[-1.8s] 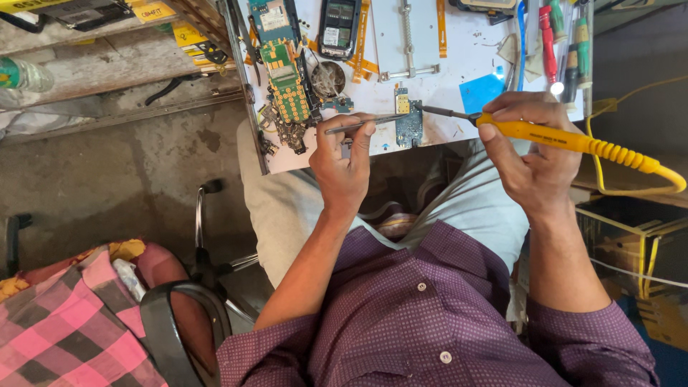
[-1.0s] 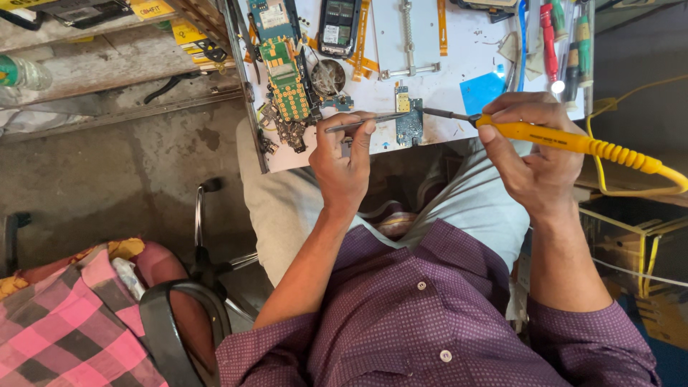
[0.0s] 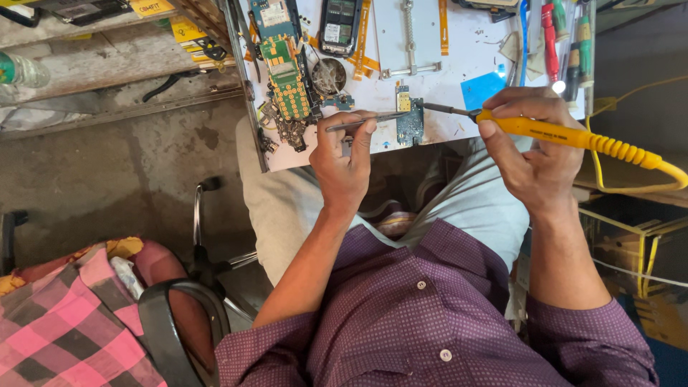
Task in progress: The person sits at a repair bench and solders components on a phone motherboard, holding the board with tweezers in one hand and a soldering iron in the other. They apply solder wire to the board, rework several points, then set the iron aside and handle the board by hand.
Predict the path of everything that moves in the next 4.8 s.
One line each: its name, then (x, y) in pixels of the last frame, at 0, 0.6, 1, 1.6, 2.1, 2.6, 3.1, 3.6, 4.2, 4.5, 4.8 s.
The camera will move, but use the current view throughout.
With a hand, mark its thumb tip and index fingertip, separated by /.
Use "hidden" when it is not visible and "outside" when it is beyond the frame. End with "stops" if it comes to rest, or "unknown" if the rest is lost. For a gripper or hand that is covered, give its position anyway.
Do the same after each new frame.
yellow soldering iron: (549, 132) (559, 129) (550, 132) (549, 130) (549, 123) (567, 90) (569, 82) (571, 82) (586, 80) stops
metal tweezers: (364, 121) (364, 122) (365, 122) (365, 122) (365, 121) (372, 115) (374, 110) stops
left hand: (371, 125)/(355, 118) (371, 124)/(355, 117) (372, 125)/(356, 118) (373, 125)/(356, 118) (373, 124)/(356, 117) (377, 116)/(362, 110) (380, 111)/(366, 105) stops
right hand: (482, 120)/(505, 112) (489, 116)/(513, 106) (483, 118)/(507, 109) (483, 119)/(507, 105) (484, 118)/(504, 103) (499, 93)/(524, 81) (509, 84)/(537, 74) (511, 83)/(535, 73) (523, 81)/(547, 75) stops

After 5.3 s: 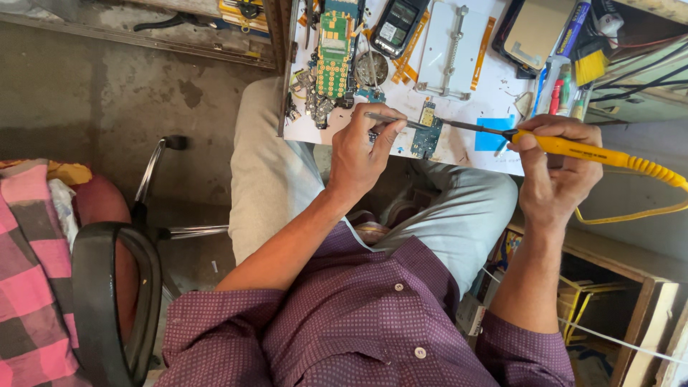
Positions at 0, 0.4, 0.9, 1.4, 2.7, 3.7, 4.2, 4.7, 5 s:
yellow soldering iron: (573, 149) (574, 148) (572, 150) (585, 154) (567, 158) (565, 159) (560, 161) (561, 159) (577, 163)
right hand: (524, 136)/(546, 135) (526, 135)/(547, 134) (523, 135)/(545, 135) (536, 136)/(557, 137) (522, 142)/(540, 142) (514, 142)/(536, 144) (510, 143)/(531, 145) (510, 143)/(532, 140) (522, 140)/(545, 142)

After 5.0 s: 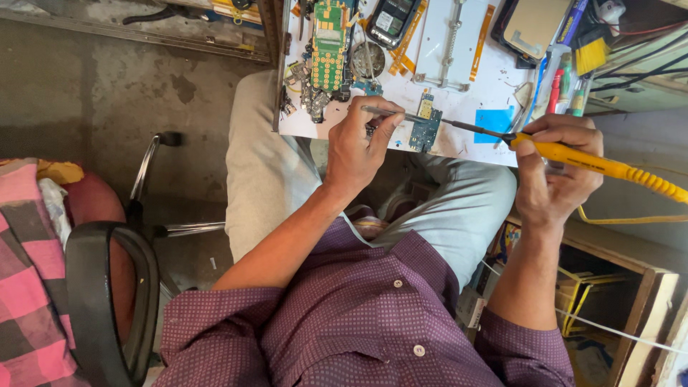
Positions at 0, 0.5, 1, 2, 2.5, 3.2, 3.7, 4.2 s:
yellow soldering iron: (573, 158) (565, 154) (571, 155) (563, 149) (566, 148) stops

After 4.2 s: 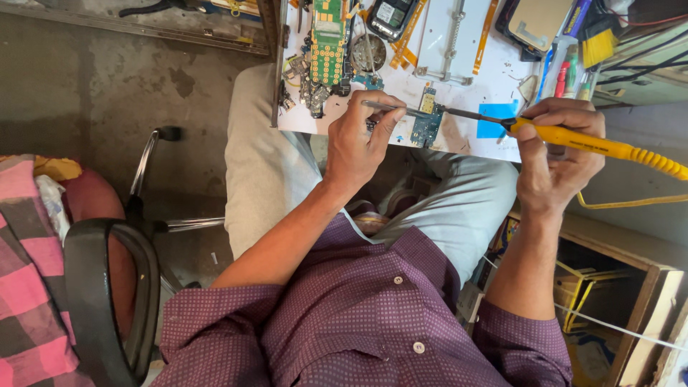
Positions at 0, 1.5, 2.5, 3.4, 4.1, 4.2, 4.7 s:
yellow soldering iron: (573, 140) (578, 146) (576, 143) (574, 140) (580, 142) (593, 147) (567, 150)
right hand: (523, 122)/(544, 120) (528, 131)/(552, 127) (526, 125)/(549, 122) (526, 122)/(547, 120) (533, 127)/(555, 122) (546, 131)/(570, 126) (522, 132)/(540, 132)

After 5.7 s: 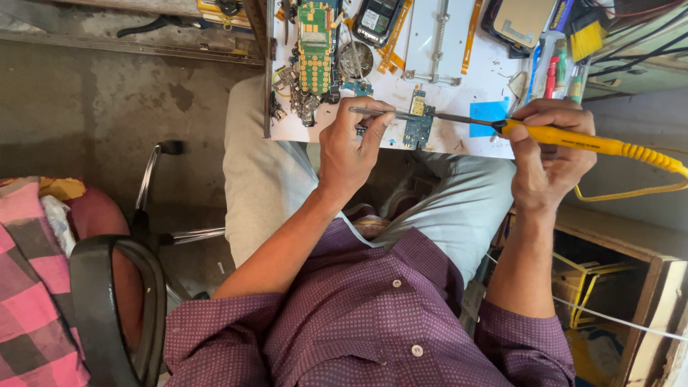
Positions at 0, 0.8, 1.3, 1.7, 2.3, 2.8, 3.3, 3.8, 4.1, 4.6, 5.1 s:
yellow soldering iron: (565, 140) (581, 161) (552, 190) (525, 188) (526, 187) (528, 188) (527, 186) stops
left hand: (390, 116)/(378, 105) (388, 116)/(375, 106) (379, 122)/(368, 113) stops
right hand: (518, 125)/(537, 124) (535, 143)/(556, 142) (510, 165)/(529, 170) (484, 161)/(506, 162) (483, 161)/(503, 162) (483, 160)/(504, 160) stops

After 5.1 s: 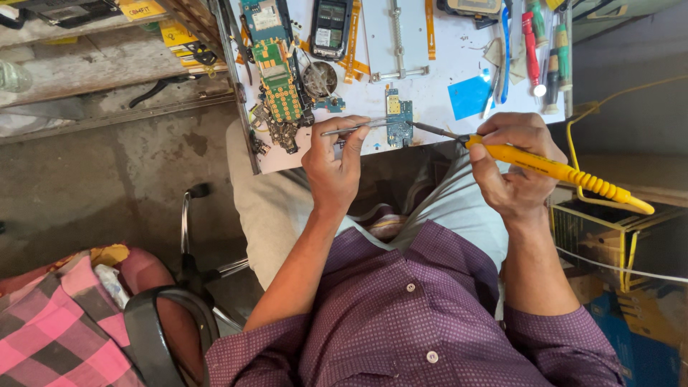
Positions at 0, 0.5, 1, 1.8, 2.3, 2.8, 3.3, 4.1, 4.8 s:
yellow soldering iron: (523, 160) (528, 158) (533, 156) (527, 158) (524, 179) (517, 182) (520, 181) (535, 179) (534, 178)
right hand: (472, 142)/(492, 132) (471, 140)/(494, 131) (475, 140)/(497, 131) (473, 141)/(495, 132) (469, 156)/(492, 147) (466, 158)/(489, 151) (466, 157)/(489, 150) (479, 157)/(504, 150) (478, 157)/(502, 148)

